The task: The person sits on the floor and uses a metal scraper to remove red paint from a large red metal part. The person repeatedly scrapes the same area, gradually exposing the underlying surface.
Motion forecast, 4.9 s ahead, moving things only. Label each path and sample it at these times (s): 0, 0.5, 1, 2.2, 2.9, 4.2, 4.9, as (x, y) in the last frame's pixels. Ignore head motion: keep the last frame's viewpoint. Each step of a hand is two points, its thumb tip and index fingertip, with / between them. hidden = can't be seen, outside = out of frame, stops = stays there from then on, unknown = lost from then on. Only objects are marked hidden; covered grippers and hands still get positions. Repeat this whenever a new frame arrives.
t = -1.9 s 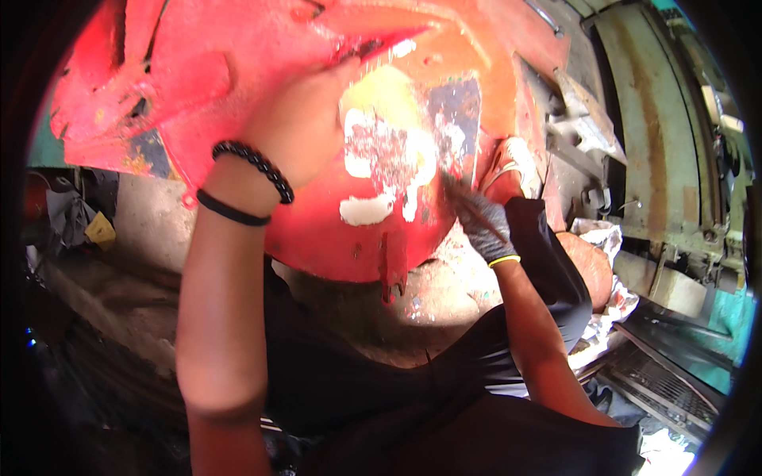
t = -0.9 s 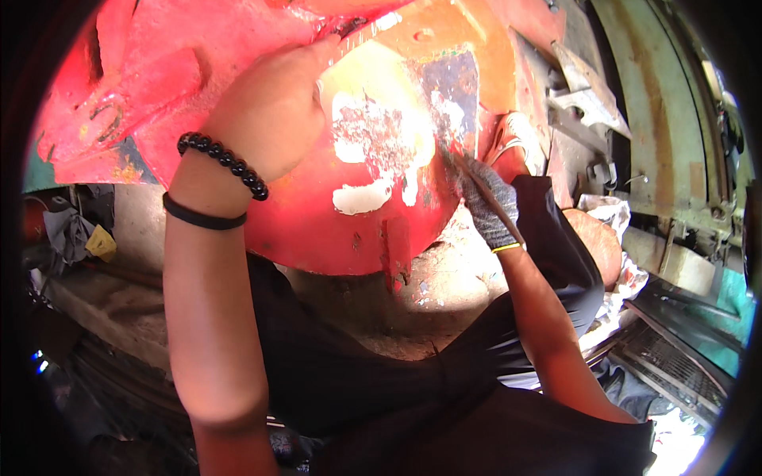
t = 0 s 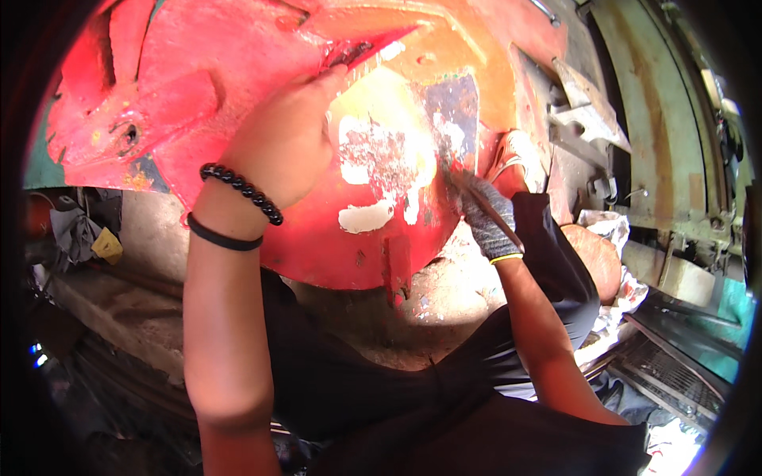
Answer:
T-shaped metal scraper (chipping hammer): (485, 207) (475, 209) (494, 208) (490, 205) (485, 211) (474, 219) (497, 223)
gray knit work glove with yellow cuff: (491, 226) (489, 231) (498, 230) (494, 226) (494, 234) (485, 235) (505, 248)
right hand: (462, 191)/(462, 172) (459, 198)/(456, 179) (472, 198)/(471, 183) (469, 196)/(465, 181) (465, 203)/(463, 189) (459, 203)/(454, 184) (471, 228)/(464, 223)

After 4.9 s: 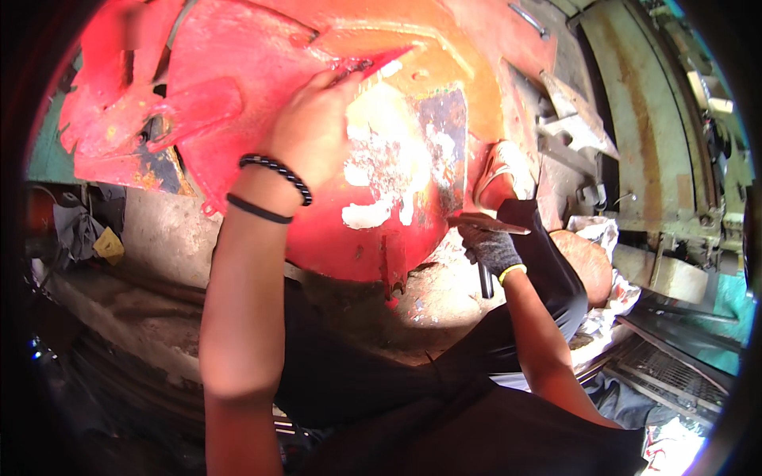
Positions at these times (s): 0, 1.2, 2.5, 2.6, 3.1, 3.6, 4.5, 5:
T-shaped metal scraper (chipping hammer): (486, 226) (472, 255) (492, 204) (472, 201) (473, 197) (469, 201) (457, 200) (484, 201)
gray knit work glove with yellow cuff: (494, 249) (493, 333) (500, 239) (494, 237) (493, 233) (481, 246) (480, 242) (492, 237)
left hand: (335, 110)/(353, 74) (478, 200)/(462, 177) (384, 70)/(378, 65) (384, 71)/(378, 65) (378, 72)/(379, 68) (380, 74)/(380, 61) stops
right hand: (462, 231)/(456, 226) (462, 316)/(448, 299) (469, 210)/(482, 208) (466, 216)/(475, 212) (468, 207)/(475, 208) (448, 233)/(451, 232) (457, 227)/(459, 221) (467, 206)/(475, 208)

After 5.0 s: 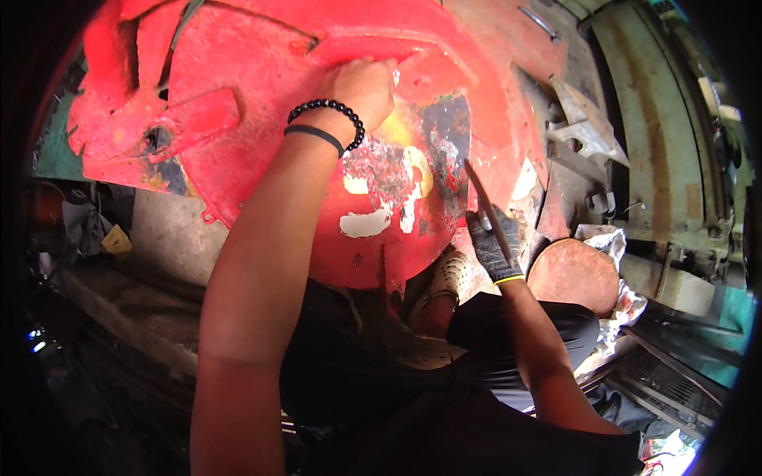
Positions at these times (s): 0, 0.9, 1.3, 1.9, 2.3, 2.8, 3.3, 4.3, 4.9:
T-shaped metal scraper (chipping hammer): (487, 209) (467, 212) (494, 208) (463, 209) (463, 203) (457, 203) (515, 214) (490, 191) (492, 161)
gray knit work glove with yellow cuff: (494, 246) (492, 248) (498, 246) (482, 247) (475, 249) (469, 249) (541, 298) (608, 330) (557, 295)
left hand: (385, 80)/(384, 65) (385, 77)/(387, 62) (385, 78)/(386, 63) (387, 79)/(387, 61) (380, 77)/(380, 59) (376, 75)/(376, 56) (528, 208)/(505, 206) (530, 185)/(509, 169) (522, 160)/(500, 144)
right hand: (469, 215)/(478, 217) (467, 226)/(473, 222) (473, 212)/(483, 212) (450, 227)/(463, 220) (446, 228)/(451, 220) (442, 232)/(447, 236) (504, 276)/(494, 249) (654, 299)/(605, 247) (560, 273)/(563, 237)

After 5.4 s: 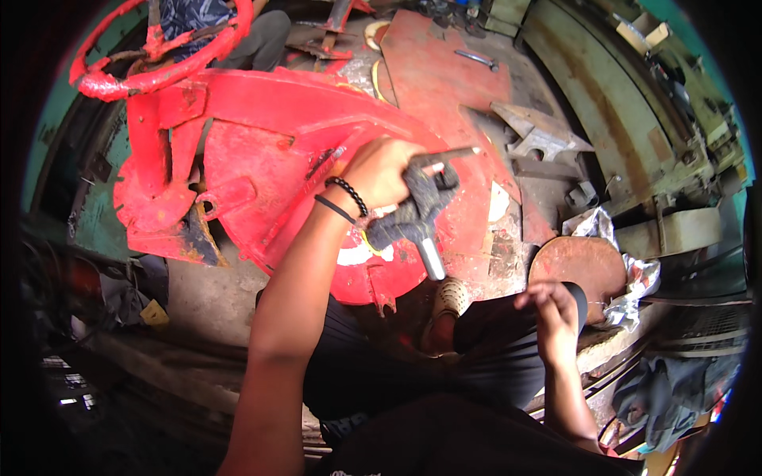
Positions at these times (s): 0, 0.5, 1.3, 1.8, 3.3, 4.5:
T-shaped metal scraper (chipping hammer): (433, 164) (433, 173) (467, 204) (446, 233) stops
gray knit work glove with yellow cuff: (414, 208) (416, 224) (347, 165) stops
left hand: (434, 171)/(417, 169) (444, 176)/(430, 174) (335, 136)/(326, 144) stops
right hand: (534, 298)/(521, 297) (414, 258)/(418, 244) (442, 233)/(451, 240) (436, 254)/(442, 257) (441, 260)/(444, 252) (438, 251)/(443, 246)

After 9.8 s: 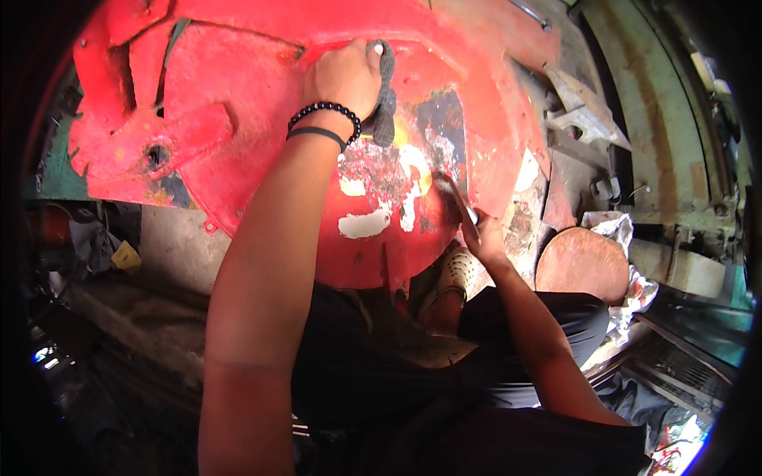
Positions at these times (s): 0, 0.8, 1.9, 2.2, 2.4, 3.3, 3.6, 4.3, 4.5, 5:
right hand: (465, 219)/(468, 219) (465, 216)/(467, 212) (461, 222)/(465, 203) (468, 217)/(470, 215) (467, 221)/(467, 210) (464, 221)/(467, 219) (463, 221)/(465, 211) stops

